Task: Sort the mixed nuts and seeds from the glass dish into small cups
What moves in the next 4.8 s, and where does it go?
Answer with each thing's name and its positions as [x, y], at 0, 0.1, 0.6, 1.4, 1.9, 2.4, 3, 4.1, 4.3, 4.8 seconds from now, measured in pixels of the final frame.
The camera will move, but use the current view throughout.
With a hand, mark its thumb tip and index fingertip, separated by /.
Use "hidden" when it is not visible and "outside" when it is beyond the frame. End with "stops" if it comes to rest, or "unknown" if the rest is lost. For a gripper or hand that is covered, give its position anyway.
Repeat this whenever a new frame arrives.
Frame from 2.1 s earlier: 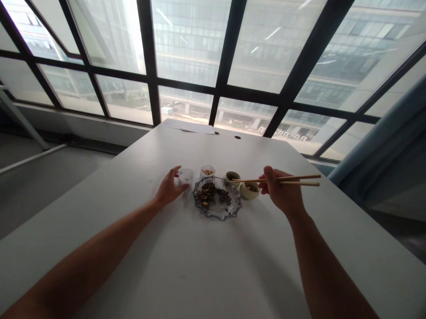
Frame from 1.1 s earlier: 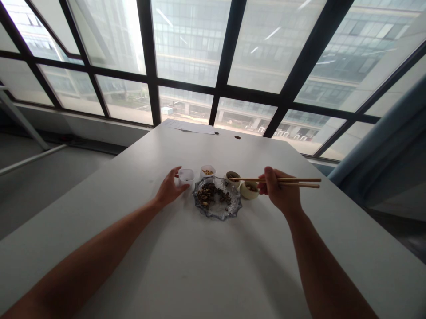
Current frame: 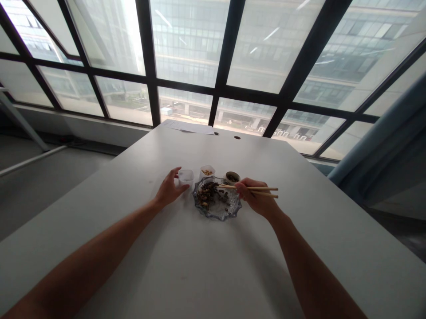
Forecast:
pair of wooden chopsticks: [248, 190] [251, 189] [244, 194] [243, 195] [240, 194] [241, 194] [242, 194] [254, 192] [255, 190] [299, 175]
left hand: [187, 185]/[181, 169] [188, 185]/[181, 168] [188, 186]/[181, 169] [188, 186]/[181, 169] [188, 186]/[182, 169] [188, 186]/[182, 169] [188, 185]/[182, 170] [186, 184]/[180, 168] [187, 182]/[178, 169] [229, 189]/[224, 170]
right hand: [237, 184]/[239, 194] [239, 181]/[240, 192] [235, 183]/[234, 198] stops

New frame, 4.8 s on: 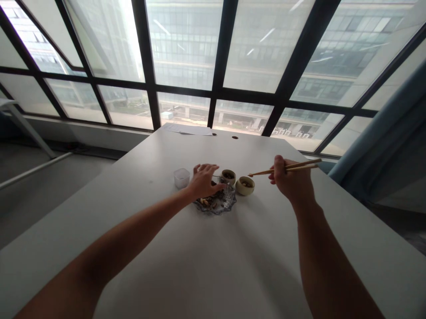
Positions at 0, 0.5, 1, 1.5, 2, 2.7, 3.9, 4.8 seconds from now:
pair of wooden chopsticks: [285, 168] [287, 170] [286, 168] [248, 186] [248, 183] [244, 184] [259, 174] [209, 185]
left hand: [223, 186]/[219, 168] [244, 194]/[252, 172] [247, 195]/[248, 169] [195, 172]/[193, 163] [186, 182]/[177, 167] [186, 183]/[180, 169] [187, 184]/[181, 169] [188, 185]/[184, 171]
right hand: [272, 153]/[270, 170] [275, 155]/[276, 174] [275, 154]/[273, 172] [235, 177]/[243, 191] [234, 177]/[242, 190] [229, 179]/[237, 193] [257, 162]/[252, 174] [199, 184]/[200, 189]

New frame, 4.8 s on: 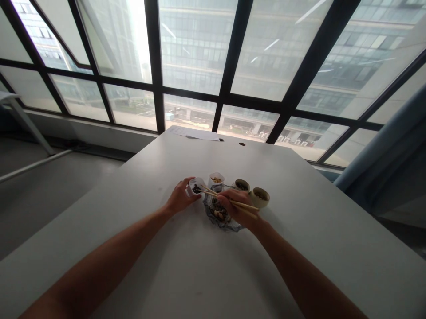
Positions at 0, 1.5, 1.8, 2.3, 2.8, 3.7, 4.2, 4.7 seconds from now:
pair of wooden chopsticks: [228, 198] [260, 197] [252, 202] [269, 191] [297, 188] [307, 185] [305, 187] [268, 202]
left hand: [200, 195]/[195, 179] [199, 194]/[193, 178] [199, 194]/[193, 179] [199, 193]/[192, 177] [216, 188]/[209, 169] [250, 191]/[245, 178] [249, 191]/[238, 180] [240, 181]/[234, 168]
right hand: [217, 197]/[217, 202] [251, 187]/[252, 199] [239, 197]/[241, 204] [265, 177]/[258, 190] [285, 174]/[279, 187] [297, 168]/[288, 184] [298, 169]/[285, 187] [254, 191]/[258, 206]

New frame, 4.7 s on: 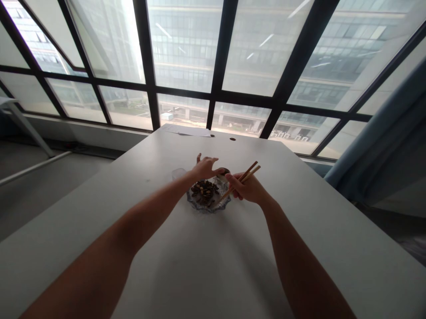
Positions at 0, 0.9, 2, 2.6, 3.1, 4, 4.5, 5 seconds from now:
pair of wooden chopsticks: [237, 184] [234, 182] [234, 181] [232, 182] [231, 183] [232, 183] [253, 173] [265, 170]
left hand: [222, 171]/[218, 160] [183, 183]/[175, 168] [181, 184]/[176, 170] stops
right hand: [223, 175]/[230, 189] [222, 176]/[229, 189] [223, 173]/[225, 186] [223, 173]/[226, 186] [220, 176]/[224, 188] [219, 176]/[225, 190] [254, 155]/[250, 171] [253, 156]/[253, 173]

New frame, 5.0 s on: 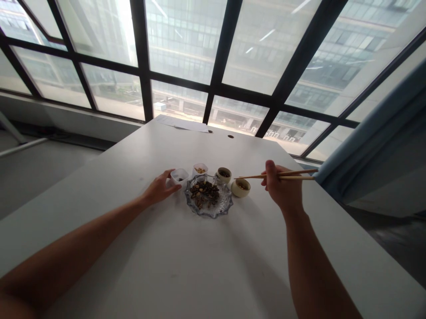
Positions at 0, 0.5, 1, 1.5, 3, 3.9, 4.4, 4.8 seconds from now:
pair of wooden chopsticks: [276, 176] [237, 187] [235, 190] [239, 189] [261, 182] [245, 184] [240, 187] [249, 181]
right hand: [266, 160]/[261, 178] [226, 177]/[229, 192] [221, 185]/[225, 193] [227, 182]/[230, 195] [254, 170]/[250, 179] [238, 174]/[235, 187] [231, 178]/[231, 190] [250, 165]/[243, 180]

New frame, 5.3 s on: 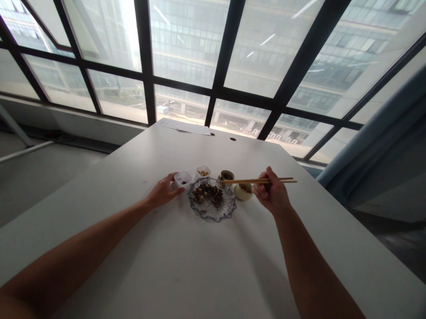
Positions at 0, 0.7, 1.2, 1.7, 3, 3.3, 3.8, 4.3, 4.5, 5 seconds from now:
pair of wooden chopsticks: [260, 181] [269, 186] [263, 187] [248, 189] [240, 192] [253, 186] [249, 188] [241, 194] [245, 192] [241, 191]
right hand: [267, 166]/[261, 182] [263, 173]/[256, 182] [257, 171]/[251, 189] [238, 179]/[240, 194] [232, 181]/[233, 196] [247, 174]/[242, 187] [239, 179]/[239, 191] [230, 185]/[238, 200] [234, 182]/[238, 196] [233, 182]/[235, 195]

